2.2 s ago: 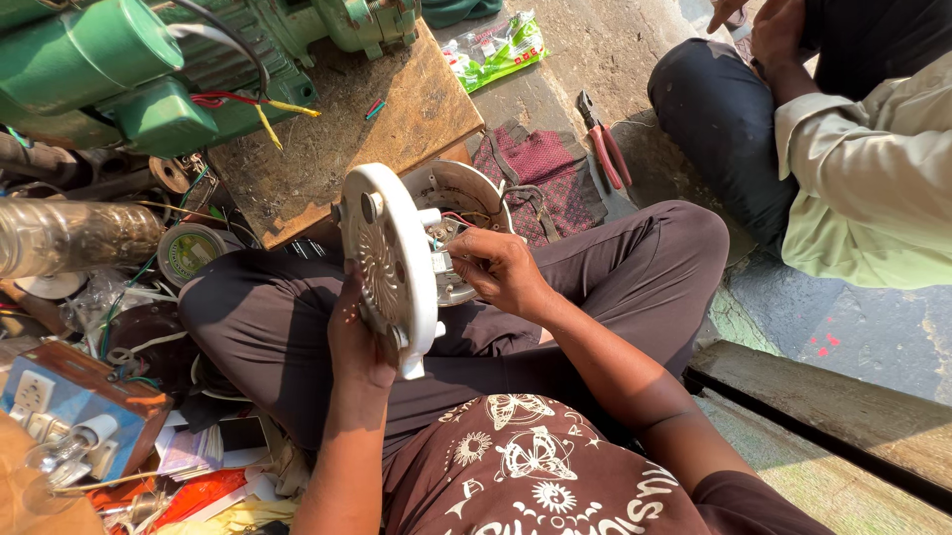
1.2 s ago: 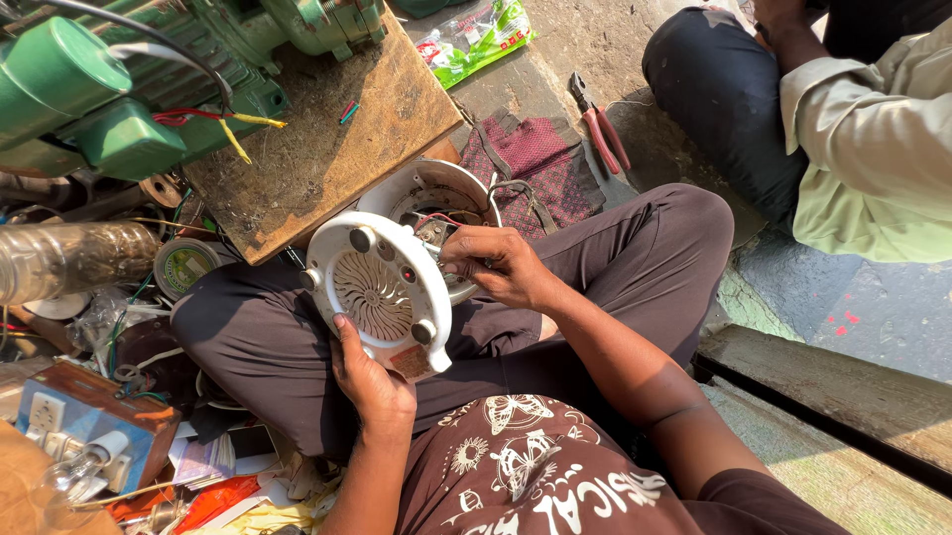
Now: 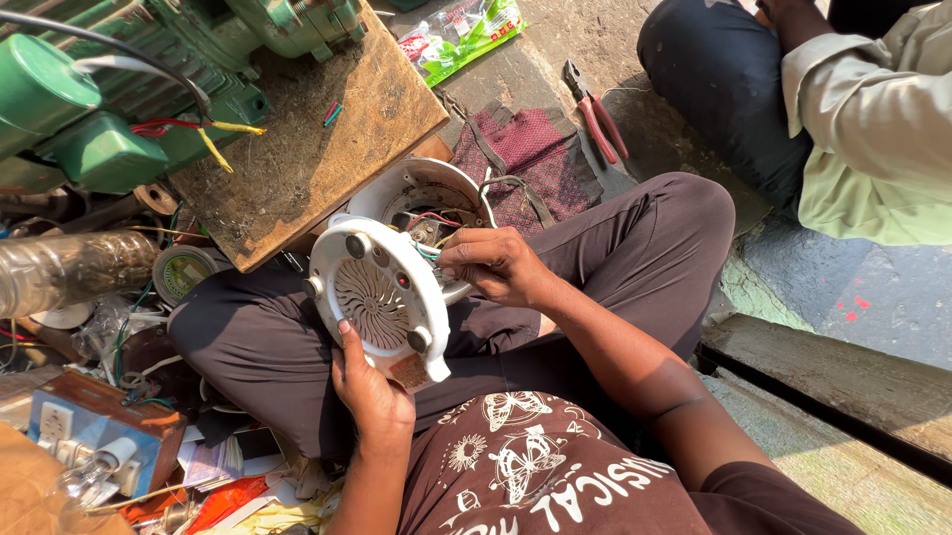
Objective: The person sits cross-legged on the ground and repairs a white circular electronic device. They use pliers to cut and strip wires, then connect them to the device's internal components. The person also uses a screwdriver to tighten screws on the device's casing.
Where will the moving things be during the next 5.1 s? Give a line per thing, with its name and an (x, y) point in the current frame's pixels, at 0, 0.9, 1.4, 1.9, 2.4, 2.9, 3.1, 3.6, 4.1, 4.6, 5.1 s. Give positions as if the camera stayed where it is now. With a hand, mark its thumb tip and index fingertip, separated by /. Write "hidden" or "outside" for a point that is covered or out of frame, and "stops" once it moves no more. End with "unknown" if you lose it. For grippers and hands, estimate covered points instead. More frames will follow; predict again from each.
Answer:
thin dark wire: (503, 180) (503, 180) (503, 180) (503, 180) (500, 179) (433, 217) (438, 217) (450, 238) (446, 237) (450, 247) (457, 244)
left hand: (342, 327)/(354, 314) (344, 325)/(352, 314) (335, 327)/(334, 319) (332, 314)/(333, 302) (323, 323)/(312, 297) (315, 308)/(329, 285) (317, 315)/(342, 285) (305, 318)/(335, 284) stops
right hand: (451, 273)/(439, 263) (451, 275)/(442, 264) (452, 277)/(443, 269) (448, 272)/(439, 260) (512, 188)/(513, 179) (463, 255)/(446, 239) (453, 258)/(449, 247) (466, 277)/(458, 260) (462, 288)/(461, 267) (470, 277)/(461, 262) (473, 282)/(455, 265)

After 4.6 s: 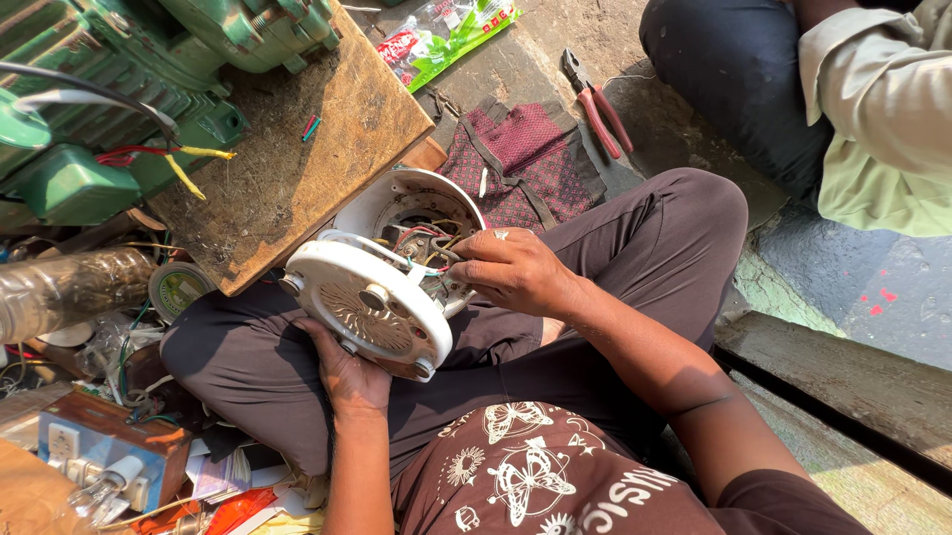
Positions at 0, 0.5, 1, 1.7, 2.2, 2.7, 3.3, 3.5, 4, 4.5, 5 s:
white round vented base cover: (367, 308) (365, 306) (374, 302) (369, 304) (371, 302) (370, 305) (370, 306) (372, 306) (371, 310) (398, 298) (406, 308)
thin dark wire: (440, 256) (447, 253) (447, 271) (442, 262) (442, 261) (442, 264) (442, 263) (441, 268) (446, 263) (464, 228) (459, 238)
left hand: (303, 329)/(332, 293) (302, 329)/(330, 293) (303, 326)/(335, 293) (303, 326)/(330, 292) (304, 324)/(334, 290) (303, 325)/(331, 292) (304, 325)/(331, 293) (306, 324)/(333, 290) (304, 314)/(334, 282) (323, 319)/(330, 295) (461, 267)/(435, 230)
right hand: (463, 286)/(452, 273) (466, 292)/(445, 278) (462, 284)/(454, 265) (466, 286)/(434, 274) (455, 290)/(442, 276) (457, 289)/(446, 276) (465, 288)/(442, 276) (462, 289)/(440, 280) (459, 298)/(437, 292) (469, 231)/(471, 221) (474, 238)/(467, 222)

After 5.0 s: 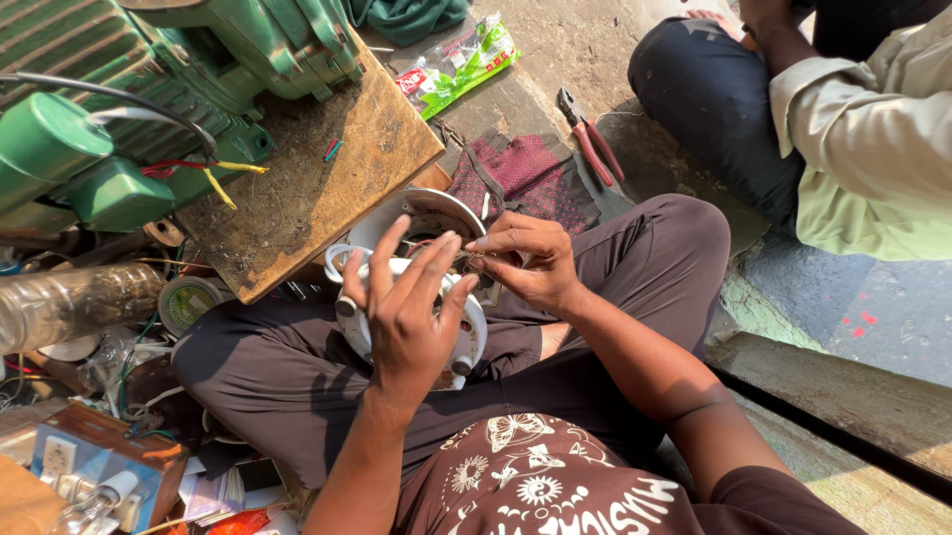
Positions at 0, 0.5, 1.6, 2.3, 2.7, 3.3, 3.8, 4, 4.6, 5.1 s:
white round vented base cover: (416, 318) (409, 336) stops
red-handled pliers: (586, 137) (576, 127) (495, 238) (500, 238) (500, 234) (515, 174) (526, 192) stops
thin dark wire: (467, 256) (455, 255) (446, 256) (446, 261) (444, 257) (428, 249) (437, 245) (446, 265) (445, 277) (444, 278)
left hand: (468, 282)/(447, 247) (453, 262)/(447, 251) (448, 262)/(442, 254) (448, 266)/(444, 255) (443, 260)/(437, 249) (419, 255)/(410, 244) (441, 259)/(425, 241) (434, 271)/(415, 273) (356, 264)/(377, 289) (353, 267)/(377, 289)
right hand: (478, 259)/(474, 244) (567, 141)/(583, 126) (497, 242)/(507, 216) (503, 230)/(520, 220) (504, 228)/(518, 216) (520, 186)/(517, 169) (465, 241)/(458, 227) (478, 258)/(468, 249) (457, 312)/(450, 308) (458, 316)/(451, 311)

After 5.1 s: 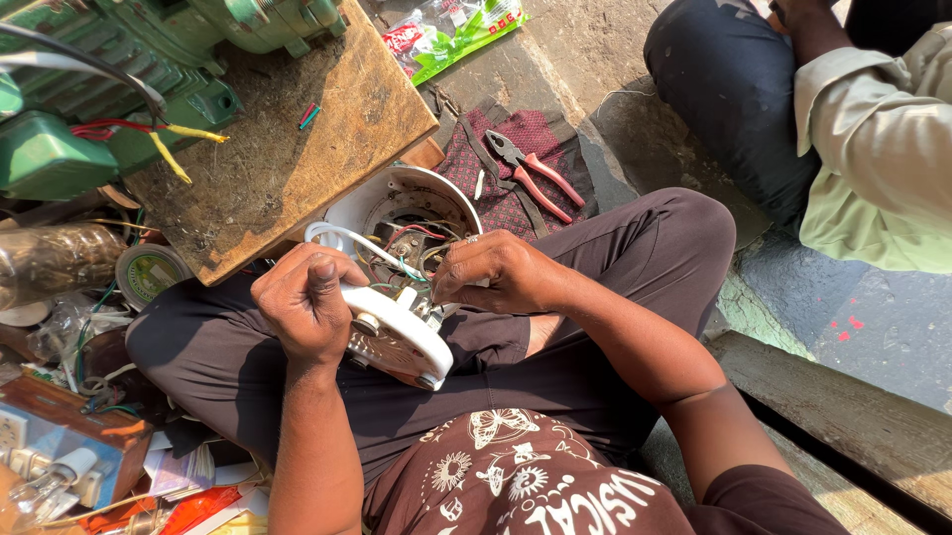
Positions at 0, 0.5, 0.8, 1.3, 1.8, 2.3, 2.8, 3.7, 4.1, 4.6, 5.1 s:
white round vented base cover: (396, 336) (394, 335) (390, 335) (388, 335) (390, 339) (394, 332) (392, 323) (382, 291) (382, 298) (412, 304) (370, 300)
left hand: (327, 255)/(356, 273) (322, 248)/(354, 274) (308, 249)/(353, 272) (311, 251)/(354, 274) (301, 249)/(351, 273) (306, 242)/(353, 268) (304, 218)/(354, 254) (333, 305)/(324, 273) (266, 312)/(303, 281) (341, 361)/(326, 288) (270, 392)/(293, 277)
right hand: (445, 305)/(438, 301) (444, 310)/(433, 306) (446, 309)/(432, 308) (443, 308)/(425, 303) (451, 303)/(429, 308) (453, 302)/(425, 293) (457, 297)/(423, 278) (430, 212)/(429, 196) (437, 223)/(438, 208) (470, 195)/(479, 187) (436, 188)/(444, 184)

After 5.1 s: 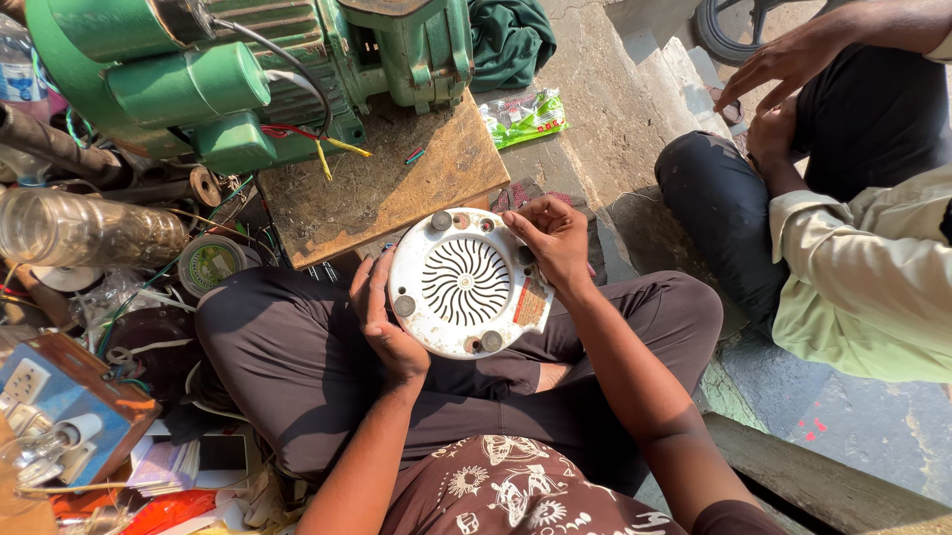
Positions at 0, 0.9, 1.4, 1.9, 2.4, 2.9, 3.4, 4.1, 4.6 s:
white round vented base cover: (466, 282) (464, 282) (469, 283) (467, 276) (471, 276) (464, 277) (490, 288) (499, 282) (484, 285)
left hand: (377, 334)/(395, 257) (363, 327)/(395, 259) (375, 349)/(401, 263) (396, 320)/(407, 267) (415, 298)/(407, 263) (442, 283)/(394, 242) (436, 347)/(410, 276) (424, 301)/(410, 282) (406, 300)/(400, 281)
right hand: (511, 221)/(516, 221) (499, 208)/(499, 212) (502, 216)/(504, 209) (490, 211)/(496, 201) (533, 224)/(503, 207) (522, 265)/(519, 237) (545, 254)/(538, 236) (557, 251)/(542, 234) (542, 253)/(533, 240)

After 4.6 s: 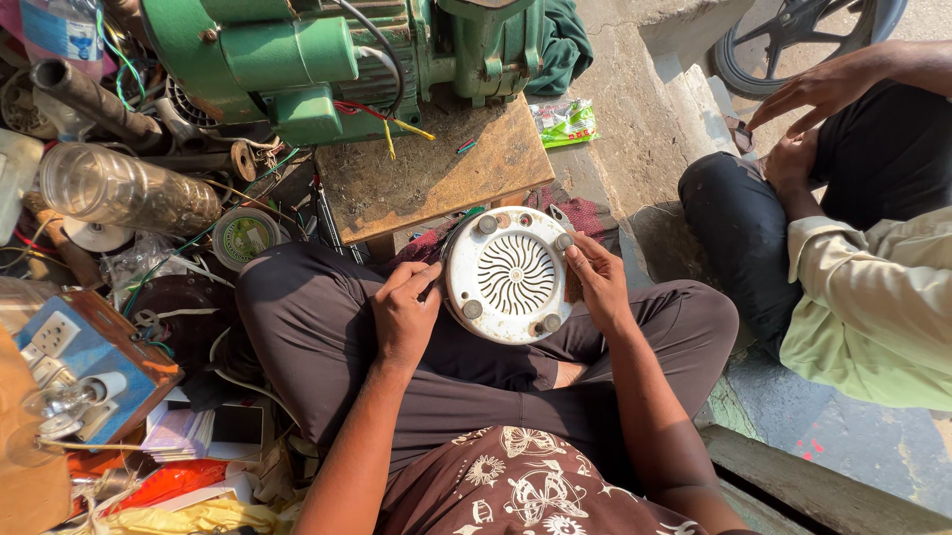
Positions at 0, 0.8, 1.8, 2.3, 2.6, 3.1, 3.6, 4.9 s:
left hand: (438, 280)/(434, 261) (429, 277)/(432, 258) (462, 253)/(452, 223) (473, 249)/(460, 221) (471, 241)/(460, 221) (469, 242)/(461, 220) (471, 233)/(462, 221) (482, 222)/(461, 216)
right hand: (570, 248)/(560, 236) (565, 249)/(562, 231) (628, 248)/(577, 245) (641, 277)/(584, 249) (628, 265)/(580, 251) (640, 275)/(583, 250) (625, 251)/(575, 246) (608, 228)/(575, 232)

